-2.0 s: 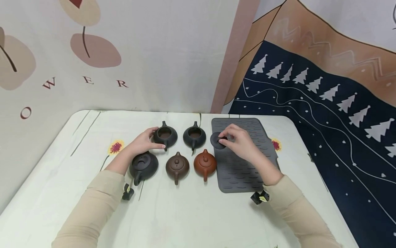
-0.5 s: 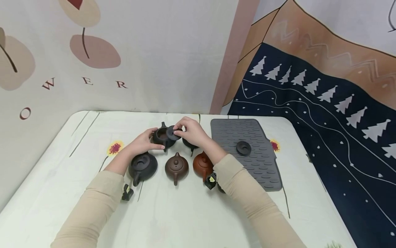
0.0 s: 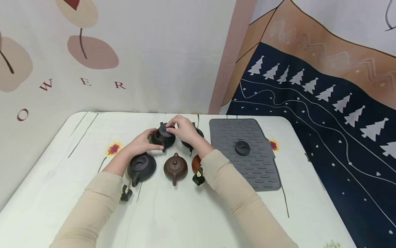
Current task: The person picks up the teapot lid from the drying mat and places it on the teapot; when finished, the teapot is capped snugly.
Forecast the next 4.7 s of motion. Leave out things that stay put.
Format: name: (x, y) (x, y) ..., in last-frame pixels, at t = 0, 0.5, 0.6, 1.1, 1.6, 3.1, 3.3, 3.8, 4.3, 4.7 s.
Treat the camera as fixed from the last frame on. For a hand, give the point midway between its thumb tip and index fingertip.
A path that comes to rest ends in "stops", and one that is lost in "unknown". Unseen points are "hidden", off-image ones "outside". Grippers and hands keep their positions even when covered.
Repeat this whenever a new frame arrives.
right hand: (160, 128) (157, 128) (157, 129) (155, 131) (155, 131) (170, 129) (178, 130) (199, 134) (217, 140) (228, 143)

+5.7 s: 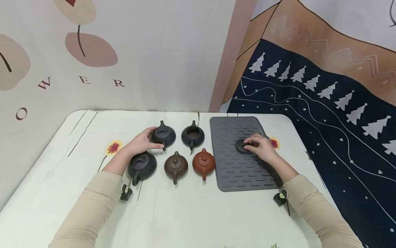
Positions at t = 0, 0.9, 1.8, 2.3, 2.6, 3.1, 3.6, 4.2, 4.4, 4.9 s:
round black teapot lid: (243, 145) (245, 145) (239, 137) (230, 132) (224, 131) (214, 129) (202, 129) (195, 129) (194, 129) (193, 132)
right hand: (239, 145) (241, 144) (235, 136) (226, 132) (220, 130) (210, 128) (198, 128) (190, 127) stops

